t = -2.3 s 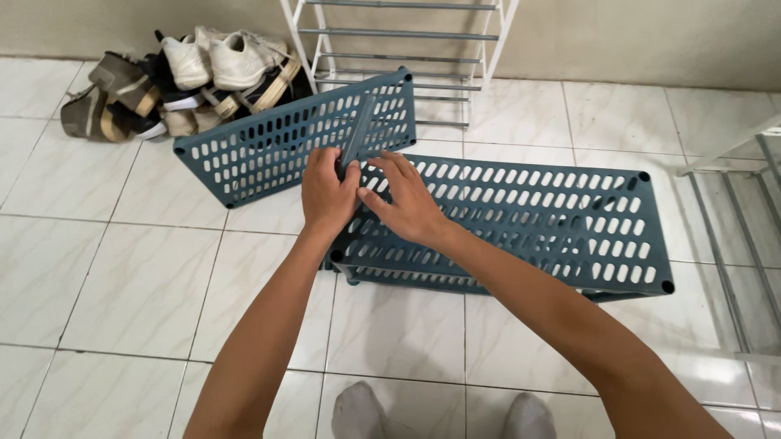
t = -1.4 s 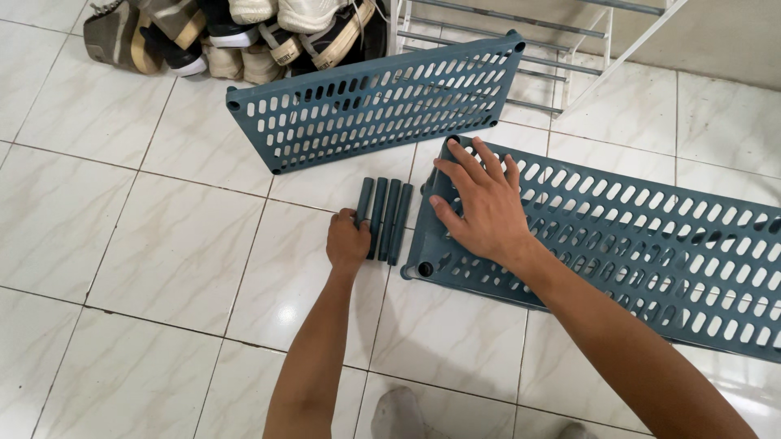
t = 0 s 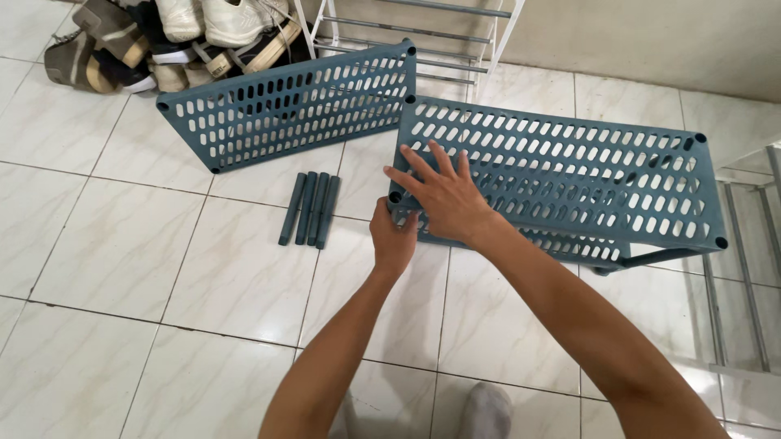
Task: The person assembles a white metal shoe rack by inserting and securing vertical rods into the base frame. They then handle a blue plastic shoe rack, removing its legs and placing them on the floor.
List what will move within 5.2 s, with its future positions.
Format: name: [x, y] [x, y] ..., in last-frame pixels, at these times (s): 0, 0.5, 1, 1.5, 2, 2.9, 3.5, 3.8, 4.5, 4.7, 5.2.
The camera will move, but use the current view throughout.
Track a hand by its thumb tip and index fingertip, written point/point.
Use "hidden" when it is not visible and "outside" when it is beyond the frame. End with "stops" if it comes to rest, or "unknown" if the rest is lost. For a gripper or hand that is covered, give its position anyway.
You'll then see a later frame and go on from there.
blue perforated shelf panel: [552, 174] [564, 171] [567, 168] [565, 169] [573, 163] [559, 161] [511, 164] [515, 161] [524, 160] [521, 160] [526, 156]
blue plastic rack base with legs: [512, 219] [512, 219] [512, 219] [512, 219] [512, 219] [512, 219] [477, 209] stops
left hand: [417, 212]/[403, 203] [413, 207]/[413, 218] [426, 209]/[418, 220] [429, 218]/[424, 210] [437, 211]/[436, 214] [415, 216]/[412, 221] [350, 221]/[353, 194] [334, 191]/[338, 165] [602, 232]/[637, 200] [607, 215]/[642, 197] [606, 211]/[641, 195]
right hand: [435, 217]/[390, 171] [431, 215]/[394, 185] [439, 210]/[399, 193] [441, 215]/[406, 195] [444, 212]/[411, 198] [426, 217]/[393, 181] [450, 219]/[421, 177] [508, 225]/[496, 170] [638, 221]/[685, 199] [624, 224]/[639, 216] [614, 222]/[621, 226]

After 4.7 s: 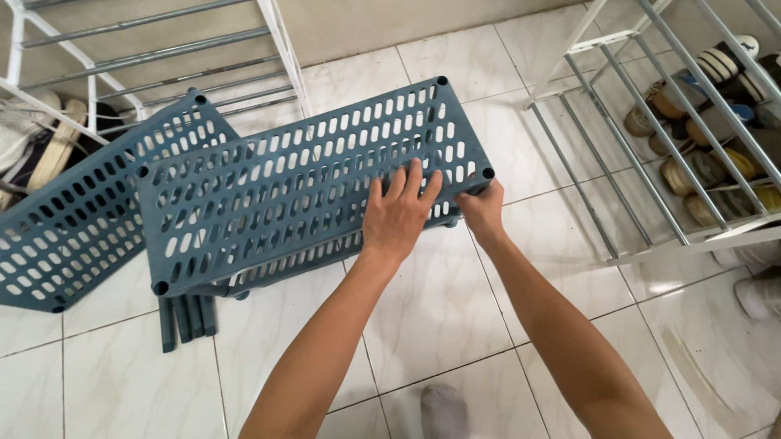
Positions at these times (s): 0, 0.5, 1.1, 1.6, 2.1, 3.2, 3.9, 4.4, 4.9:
blue perforated shelf panel: [311, 185] [309, 182] [314, 180] [315, 178] [316, 175] [302, 184] [328, 177] [348, 169] [362, 171]
blue plastic rack base with legs: [339, 229] [339, 229] [339, 229] [339, 229] [339, 229] [339, 229] [348, 221] [362, 207] [370, 205]
left hand: [418, 199]/[435, 171] [414, 197]/[433, 169] [410, 196]/[433, 169] [404, 199]/[433, 170] [405, 190]/[433, 161] [382, 235]/[390, 195] [187, 230]/[155, 208] [254, 259]/[214, 240] [259, 193]/[238, 181]
right hand: [455, 191]/[464, 178] [452, 190]/[457, 192] [452, 181]/[455, 192] [451, 196]/[451, 190] [449, 197]/[466, 201] [451, 194]/[450, 148] [361, 232]/[314, 215] [407, 196]/[369, 168] [387, 209]/[426, 186]

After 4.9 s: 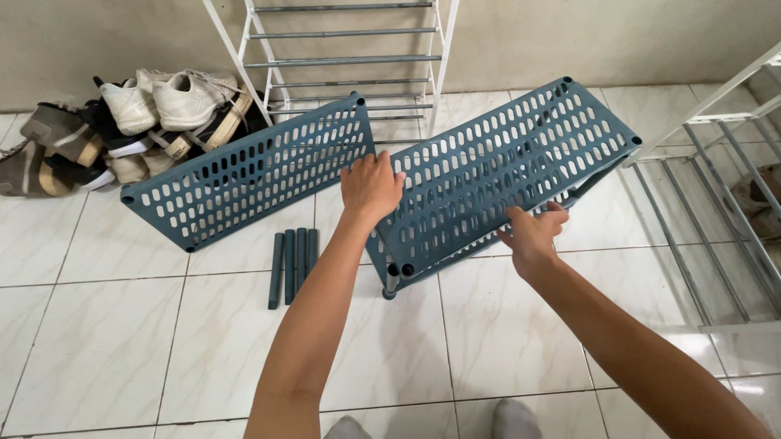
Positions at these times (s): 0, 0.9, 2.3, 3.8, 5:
blue perforated shelf panel: [494, 174] [531, 195] [493, 181] [479, 163] [472, 164]
blue plastic rack base with legs: [470, 213] [493, 244] [463, 235] [467, 217] [467, 217]
left hand: [402, 175]/[385, 162] [475, 183]/[462, 179] [439, 189]/[433, 197] [352, 239]/[333, 221] [377, 231]/[372, 243]
right hand: [507, 213]/[542, 201] [591, 204]/[597, 194] [485, 248]/[463, 197] [409, 232]/[364, 202] [370, 222]/[342, 218]

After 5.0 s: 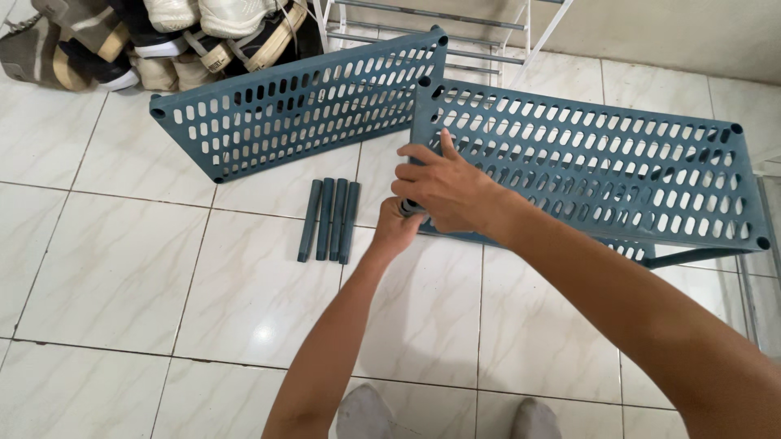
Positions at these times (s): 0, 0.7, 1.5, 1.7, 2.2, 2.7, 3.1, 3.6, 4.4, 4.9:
blue perforated shelf panel: [581, 166] [578, 164] [584, 170] [584, 176] [548, 163] [550, 163] [549, 161] [545, 156] stops
left hand: [429, 208]/[421, 220] [419, 219]/[409, 226] [435, 213]/[424, 149] [507, 220]/[529, 160] [604, 246]/[639, 214] [615, 227]/[645, 210] [614, 228]/[642, 209] [618, 229]/[640, 207] [619, 231]/[640, 203] [635, 216]/[649, 185]
right hand: [437, 204]/[406, 192] [426, 199]/[400, 175] [527, 239]/[509, 173] [584, 236]/[593, 165] [652, 254]/[721, 237] [647, 223]/[636, 241] [627, 243]/[629, 237] [634, 230]/[645, 235] [651, 222]/[651, 228] [642, 257]/[653, 256]

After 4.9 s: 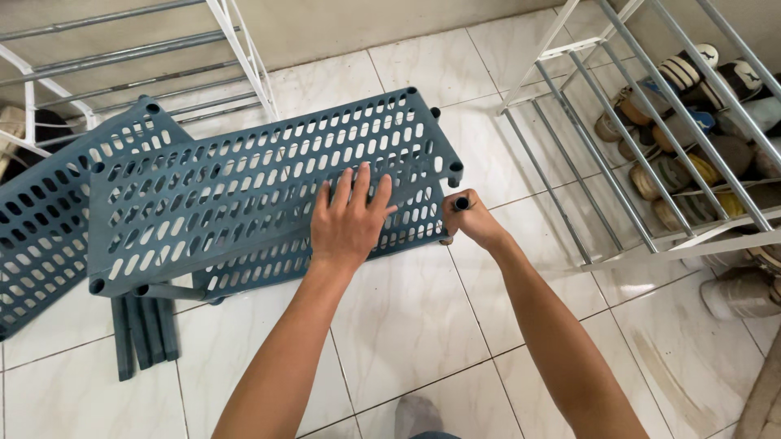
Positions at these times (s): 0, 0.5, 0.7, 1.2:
blue perforated shelf panel: [271, 190] [270, 192] [270, 188] [239, 190]
left hand: [394, 208]/[384, 178] [390, 214]/[381, 184] [391, 216]/[383, 187] [224, 226]/[226, 211]
right hand: [453, 227]/[457, 223] [438, 207]/[456, 155] [419, 207]/[403, 177] [400, 193]/[383, 188]

